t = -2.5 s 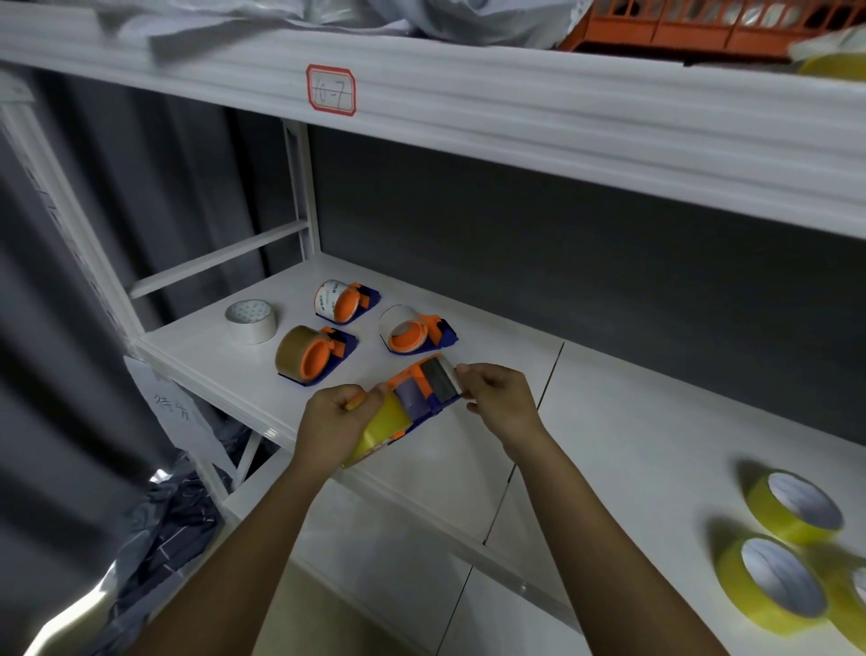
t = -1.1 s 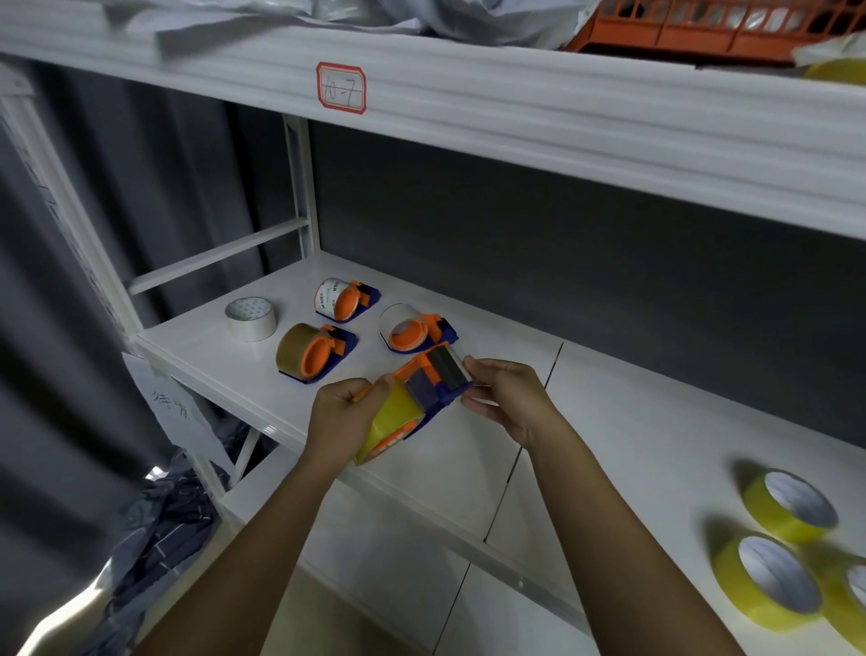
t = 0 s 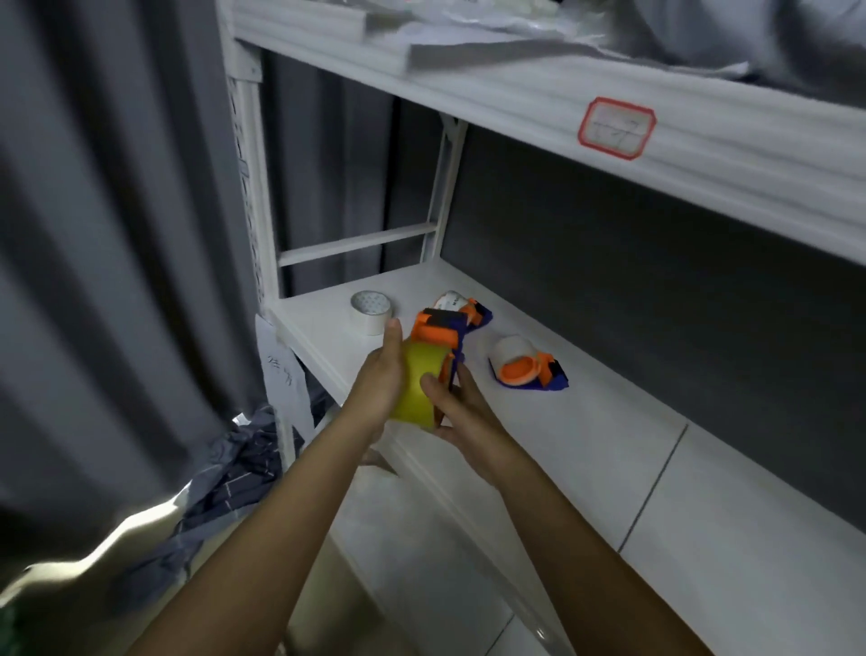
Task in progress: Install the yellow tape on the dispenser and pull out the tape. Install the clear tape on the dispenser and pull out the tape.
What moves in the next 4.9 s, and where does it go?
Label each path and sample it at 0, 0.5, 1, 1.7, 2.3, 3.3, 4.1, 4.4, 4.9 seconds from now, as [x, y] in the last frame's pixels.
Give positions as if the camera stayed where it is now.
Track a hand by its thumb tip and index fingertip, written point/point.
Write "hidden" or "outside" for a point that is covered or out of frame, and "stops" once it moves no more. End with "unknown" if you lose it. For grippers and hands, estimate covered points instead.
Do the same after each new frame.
orange and blue dispenser with yellow tape: [430, 368] [360, 269] [298, 248] [341, 280] [362, 296] stops
clear tape roll: [371, 311] [371, 311] [371, 311] [418, 286] [466, 330] [512, 399] [505, 387] stops
orange and blue tape dispenser: [426, 364] [426, 364] [426, 364] [426, 364] [426, 364] [431, 361] [432, 333] [419, 320] [400, 351]
brown tape roll: [415, 358] [415, 358] [415, 358] [415, 358] [415, 358] [423, 351] [408, 335] [396, 328] [386, 320]
left hand: [387, 312]/[425, 345] [352, 254]/[365, 275] [308, 246]/[321, 254] [349, 281]/[356, 287] [363, 292]/[358, 289] [435, 362]/[419, 342] [408, 332]/[396, 306] [389, 319]/[386, 303] [394, 323]/[408, 294]
right hand: [423, 377]/[435, 344] [368, 273]/[377, 275] [358, 318]/[372, 296] [405, 297]/[419, 291] [448, 340]/[467, 341] [501, 409]/[520, 407] [429, 349]/[427, 339] [417, 312]/[415, 309] [395, 335]/[393, 304]

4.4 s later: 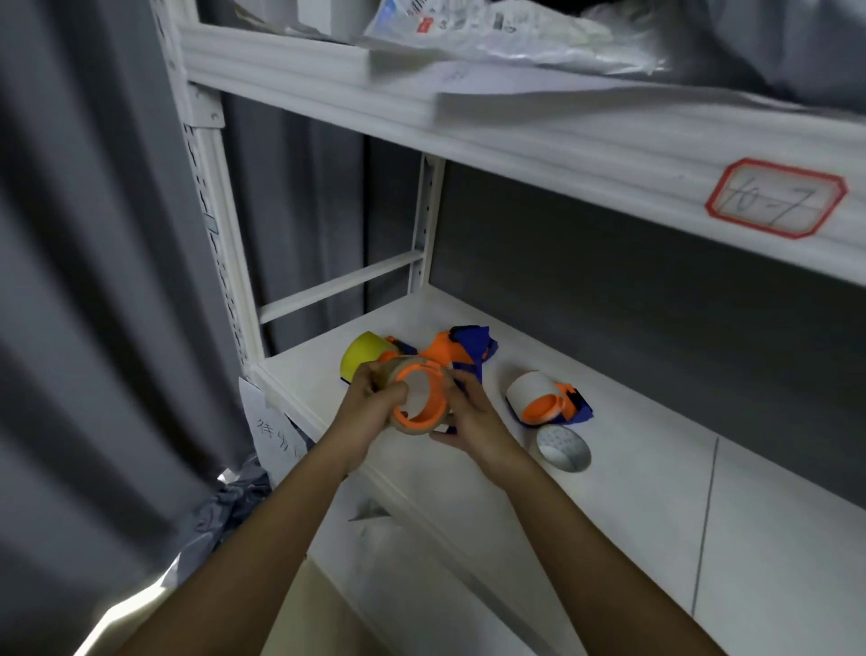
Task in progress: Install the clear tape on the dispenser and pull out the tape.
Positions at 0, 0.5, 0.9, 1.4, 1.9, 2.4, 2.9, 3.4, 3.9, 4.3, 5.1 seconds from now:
orange and blue tape dispenser: [437, 377] [420, 423] [409, 419] [411, 419] [416, 424] [417, 436] [420, 442] [417, 437] [416, 436] [422, 432] [427, 424]
brown tape roll: [415, 395] [398, 394] [388, 388] [397, 385] [401, 395] [410, 408] [412, 417] [406, 413] [407, 413] [422, 407] [424, 400]
left hand: [408, 389]/[399, 366] [420, 397]/[429, 359] [412, 379]/[421, 341] [395, 362]/[408, 353] [405, 366]/[414, 349] [414, 374]/[418, 352] [416, 384]/[413, 356] [401, 382]/[406, 356] [403, 377]/[399, 357] [420, 381]/[415, 350] [418, 373]/[417, 353]
right hand: [440, 377]/[434, 370] [423, 415]/[414, 374] [418, 407]/[420, 370] [414, 404]/[421, 357] [426, 409]/[436, 362] [432, 423]/[447, 383] [427, 430]/[442, 396] [428, 421]/[440, 387] [430, 411]/[435, 376] [451, 388]/[445, 360] [451, 383]/[444, 358]

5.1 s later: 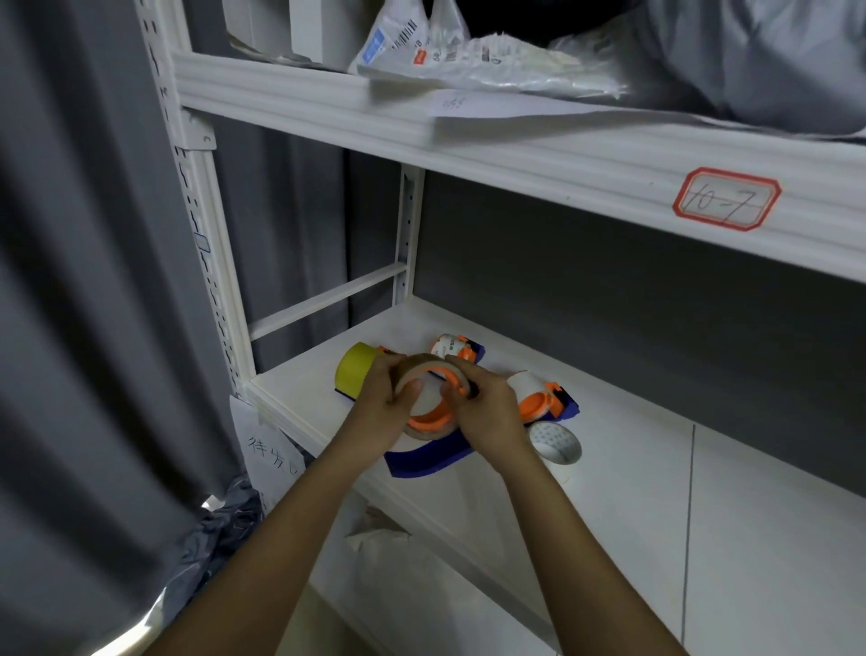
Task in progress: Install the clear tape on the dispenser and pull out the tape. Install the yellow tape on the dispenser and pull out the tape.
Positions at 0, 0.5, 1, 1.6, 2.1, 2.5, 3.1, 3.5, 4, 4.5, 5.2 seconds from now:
orange and blue tape dispenser: [430, 422] [423, 416] [412, 424] [421, 419] [397, 391] [445, 430] [451, 434] [442, 436] stops
brown tape roll: [430, 396] [427, 390] [437, 413] [448, 422] [522, 420] [535, 431] [616, 485] [597, 485] stops
left hand: [418, 375]/[415, 356] [417, 370]/[407, 350] [422, 368]/[424, 365] [419, 379]/[425, 381] [370, 348]/[380, 351] [426, 389]/[434, 396] [437, 425]/[416, 407] [518, 452]/[508, 419] [637, 533]/[616, 485] outside/[767, 630] outside
right hand: [449, 383]/[440, 360] [451, 373]/[440, 351] [455, 394]/[458, 356] [441, 393]/[454, 386] [524, 396]/[539, 385] [505, 430]/[558, 395] [594, 489]/[634, 459] [601, 520]/[627, 461] [685, 575]/[680, 527] outside outside

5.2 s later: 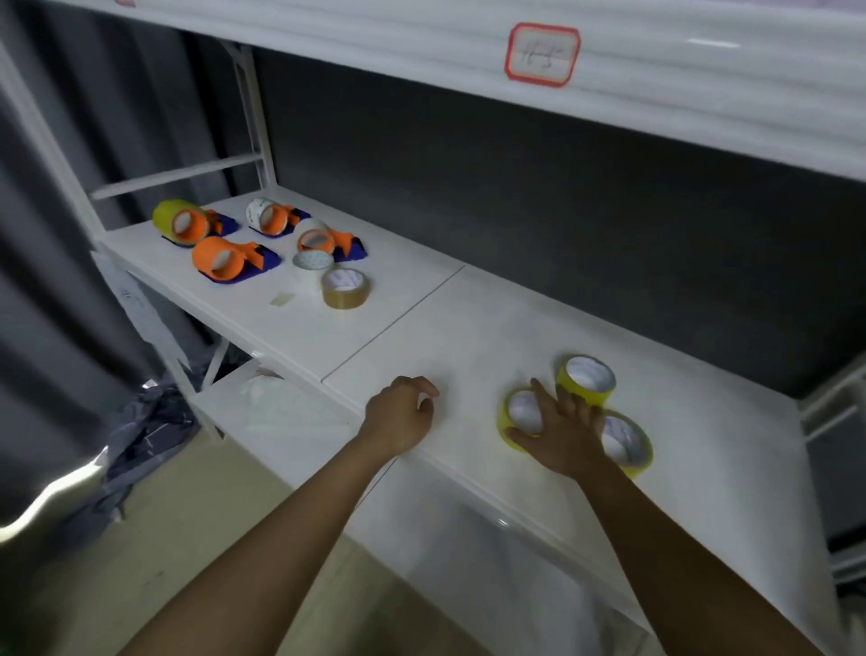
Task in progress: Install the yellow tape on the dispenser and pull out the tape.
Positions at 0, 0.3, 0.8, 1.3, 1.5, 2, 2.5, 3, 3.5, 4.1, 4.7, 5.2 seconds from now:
orange and blue tape dispenser: [233, 260] [233, 260] [233, 260] [233, 260] [233, 260] [230, 260] [229, 267] [212, 246] [196, 232] [184, 218] [171, 215] [175, 220]
yellow tape roll: [526, 418] [506, 409] [380, 368] [255, 314] [252, 311] [260, 253] [264, 250] [237, 226] [207, 219] [194, 204] [190, 211] [186, 212]
left hand: [426, 396]/[437, 390] [411, 421]/[423, 415] [314, 405]/[328, 397] [169, 332]/[184, 325] [168, 311]/[180, 301] [192, 236]/[187, 229] [195, 229]/[211, 236] [156, 196]/[171, 207] [142, 185]/[160, 191] [134, 172]/[157, 177] [123, 168]/[141, 169] [123, 171]/[144, 173]
right hand: [504, 429]/[535, 376] [487, 433]/[516, 371] [357, 397]/[383, 321] [209, 330]/[250, 283] [210, 325]/[249, 278] [220, 261]/[254, 221] [219, 239]/[256, 212] [187, 201]/[228, 193] [158, 195]/[200, 180] [128, 190]/[191, 168] [135, 216]/[174, 167] [130, 214]/[173, 166]

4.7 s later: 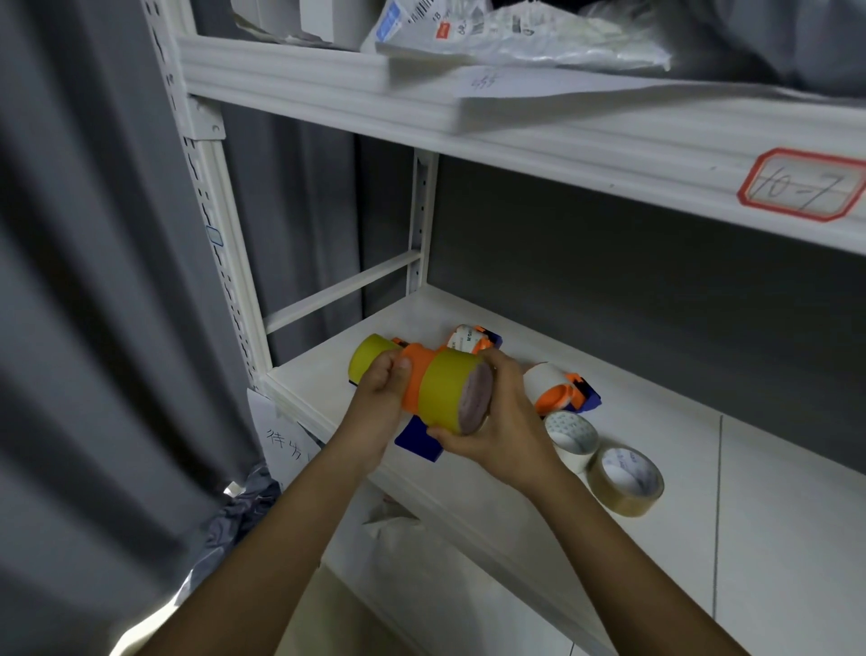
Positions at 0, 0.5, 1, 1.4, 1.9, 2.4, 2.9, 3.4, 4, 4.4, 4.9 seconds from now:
orange and blue tape dispenser: [422, 392] [418, 395] [433, 392] [449, 378] [462, 348] [458, 367] [460, 366] [455, 365] [448, 374] [453, 373] [456, 370]
yellow tape roll: [455, 391] [450, 394] [452, 386] [438, 378] [455, 363] [449, 395] [448, 397] [438, 407] stops
left hand: [402, 352]/[418, 348] [397, 352]/[405, 343] [417, 352]/[432, 346] [419, 350]/[418, 340] [436, 350]/[437, 341] [415, 338]/[438, 362] [412, 347]/[428, 359] [426, 402]/[439, 362] [409, 383]/[424, 379] [404, 401]/[431, 380] [422, 409]/[444, 378]
right hand: [428, 432]/[473, 350] [424, 430]/[472, 349] [423, 399]/[468, 353] [481, 362]/[486, 350] [491, 360]/[459, 353] [483, 367]/[454, 364] [491, 370]/[469, 362] [435, 416]/[453, 355] [415, 458]/[424, 377] [415, 438]/[438, 369] [452, 376]/[434, 377]

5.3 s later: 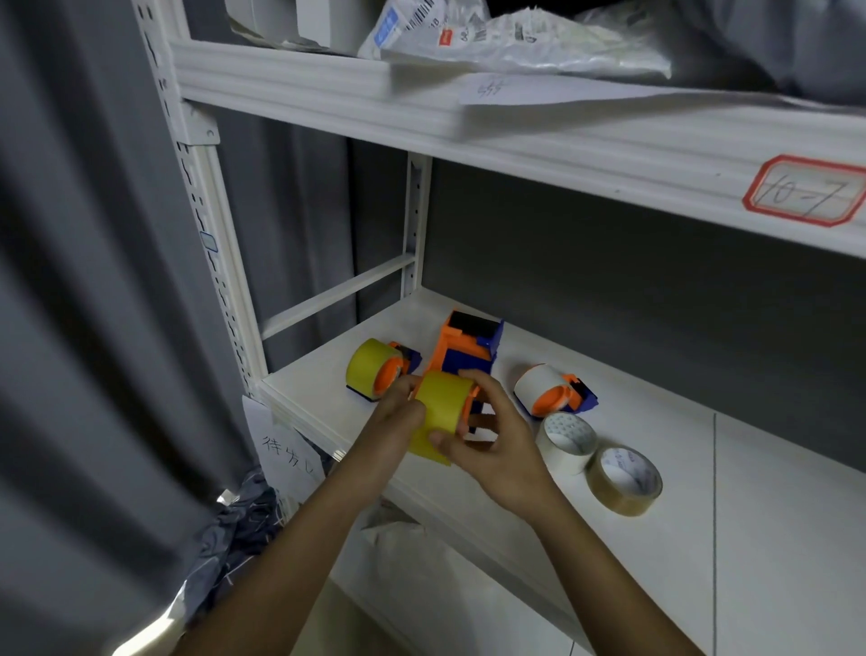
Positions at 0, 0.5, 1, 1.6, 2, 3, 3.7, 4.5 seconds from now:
orange and blue tape dispenser: [459, 372] [455, 372] [441, 369] [445, 374] [445, 375] [448, 384] [454, 415] [461, 452]
yellow tape roll: [442, 415] [438, 415] [426, 411] [429, 417] [428, 417] [444, 426] [458, 452] [457, 491]
left hand: [419, 401]/[444, 381] [421, 422]/[441, 385] [410, 400]/[424, 367] [417, 426]/[437, 385] [442, 400]/[438, 369] [449, 447]/[457, 396] [468, 457]/[479, 420] [468, 479]/[479, 449]
right hand: [428, 433]/[451, 374] [455, 389]/[436, 389] [423, 420]/[440, 361] [446, 380]/[432, 390] [451, 381]/[432, 393] [467, 389]/[465, 373] [472, 433]/[466, 425] [460, 450]/[461, 458]

